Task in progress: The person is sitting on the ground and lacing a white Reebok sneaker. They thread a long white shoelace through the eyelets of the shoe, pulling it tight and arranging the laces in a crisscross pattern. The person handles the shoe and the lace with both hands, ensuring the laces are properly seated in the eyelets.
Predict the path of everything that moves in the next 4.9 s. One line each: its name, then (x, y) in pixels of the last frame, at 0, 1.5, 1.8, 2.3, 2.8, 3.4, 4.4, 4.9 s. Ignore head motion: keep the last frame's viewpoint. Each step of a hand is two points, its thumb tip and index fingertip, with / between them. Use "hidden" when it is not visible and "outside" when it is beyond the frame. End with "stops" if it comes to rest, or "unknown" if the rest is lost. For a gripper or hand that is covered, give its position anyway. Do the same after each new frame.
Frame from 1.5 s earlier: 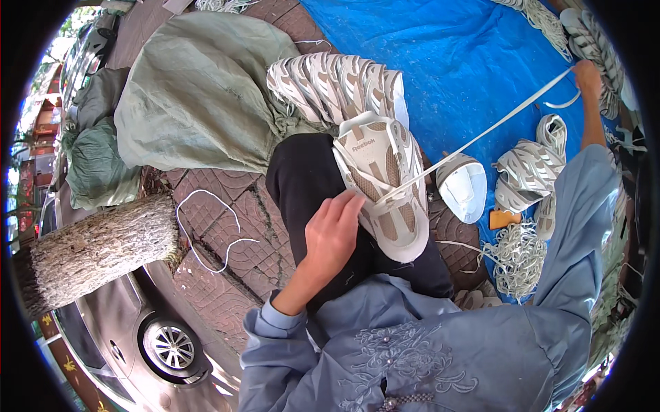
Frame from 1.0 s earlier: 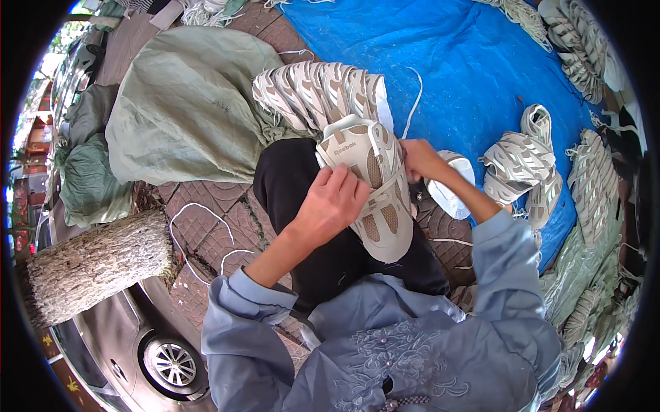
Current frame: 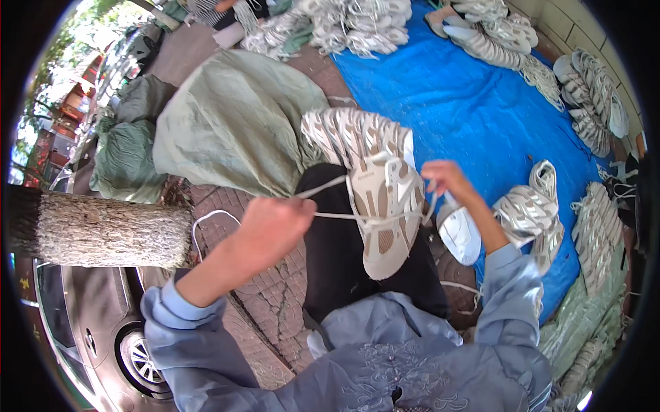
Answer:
long white shoelace: (386, 218) (393, 218) (370, 207) (398, 224) (381, 212) (341, 201) (391, 194) (398, 233)
left hand: (296, 225)/(294, 223) (195, 197)/(195, 202) (129, 212)/(130, 211) (123, 222)/(127, 216) (175, 199)/(194, 172) (262, 165)/(288, 150) (174, 135)/(186, 133) (83, 191)/(86, 190)
right hand: (430, 175)/(425, 170) (566, 165)/(565, 153) (627, 163)/(623, 152) unknown

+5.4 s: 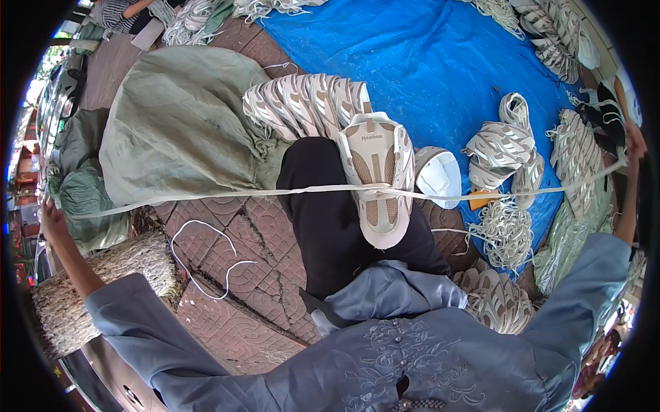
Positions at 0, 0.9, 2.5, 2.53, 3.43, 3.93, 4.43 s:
long white shoelace: (378, 188) (365, 191) (366, 195) (366, 195) (366, 191) (360, 195) (357, 200)
left hand: (46, 199)/(47, 195) (345, 188)/(344, 187) (343, 191)/(343, 191) (343, 191)/(343, 191) (347, 197)/(348, 186) (344, 193)/(339, 192) (349, 180)/(342, 183)
right hand: (618, 118)/(613, 110) (363, 174)/(366, 176) (359, 181)/(360, 181) (359, 181)/(360, 181) (363, 179)/(360, 179) (369, 199)/(366, 192) (366, 204)/(363, 203)

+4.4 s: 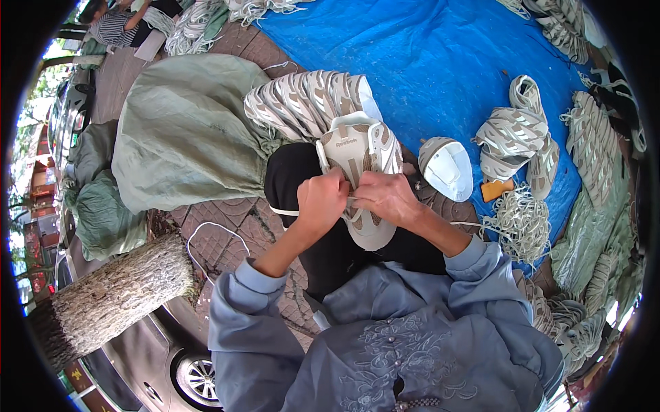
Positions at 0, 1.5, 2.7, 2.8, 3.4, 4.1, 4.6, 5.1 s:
long white shoelace: (353, 200) (379, 194) (375, 189) (376, 188) (355, 194) (359, 193) (354, 193) (355, 188)
left hand: (344, 179)/(337, 182) (372, 176)/(370, 176) (368, 179)/(369, 175) (370, 177)/(370, 175) (289, 154)/(289, 150) (302, 157)/(302, 157) (268, 139)/(267, 137) (218, 119)/(216, 120)
right hand: (363, 203)/(359, 202) (388, 194)/(389, 194) (383, 188)/(375, 160) (383, 187)/(376, 159) (379, 242)/(360, 213) outside/(221, 410) (368, 394)/(346, 395) (352, 150)/(352, 150)

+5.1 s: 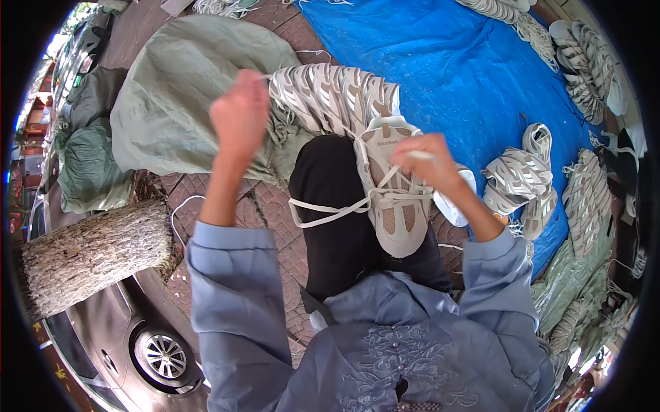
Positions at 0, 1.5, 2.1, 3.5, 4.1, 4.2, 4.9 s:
long white shoelace: (390, 196) (397, 187) (396, 188) (395, 187) (394, 187) (395, 186) (394, 175)
left hand: (258, 87)/(256, 87) (366, 194)/(372, 184) (367, 185)/(373, 174) (370, 169)/(370, 169) (368, 171)/(366, 169) (368, 172)/(365, 170) (398, 192)/(394, 184)
right hand: (393, 158)/(390, 157) (497, 127)/(495, 125) (429, 172)/(420, 166) (424, 201)/(425, 198) (429, 200)/(431, 199) (428, 186)/(431, 181) (419, 171)/(413, 164)

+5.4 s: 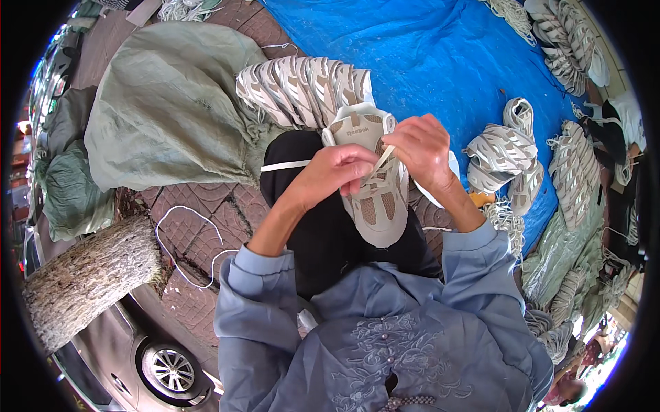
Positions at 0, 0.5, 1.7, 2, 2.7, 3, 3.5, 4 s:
left hand: (368, 167)/(375, 168) (375, 168)/(373, 173) (233, 156)/(237, 151) (252, 140)/(252, 139) (270, 169)/(271, 161) (255, 177)/(254, 176) (230, 198)/(231, 192) (235, 157)/(241, 146)
right hand: (393, 147)/(390, 140) (397, 158)/(388, 144) (390, 177)/(393, 175) (395, 171)/(392, 161) (415, 134)/(401, 128) (465, 93)/(459, 87) (465, 104)/(460, 96) (471, 121)/(471, 121)

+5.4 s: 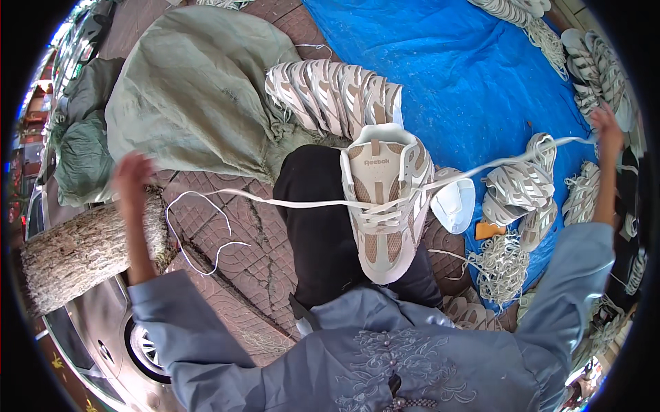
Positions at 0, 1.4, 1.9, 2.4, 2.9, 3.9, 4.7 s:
white and beige Reebok sneaker upper: (386, 203) (382, 201) (376, 202) (371, 198) (367, 196) (385, 198) (383, 197)
long white shoelace: (381, 210) (369, 224) (371, 228) (393, 214) (398, 212) (385, 205) (386, 211)
left hand: (131, 163)/(136, 157) (348, 216)/(349, 210) (365, 202)/(363, 203) (392, 194)/(391, 194) (390, 196)/(388, 196) (149, 150)/(147, 149) (359, 216)/(358, 210)
right hand: (607, 120)/(601, 107) (375, 224)/(372, 223) (382, 229)/(380, 227) (405, 207)/(409, 207) (411, 207)/(413, 202) (554, 133)/(551, 130) (413, 187)/(405, 188)

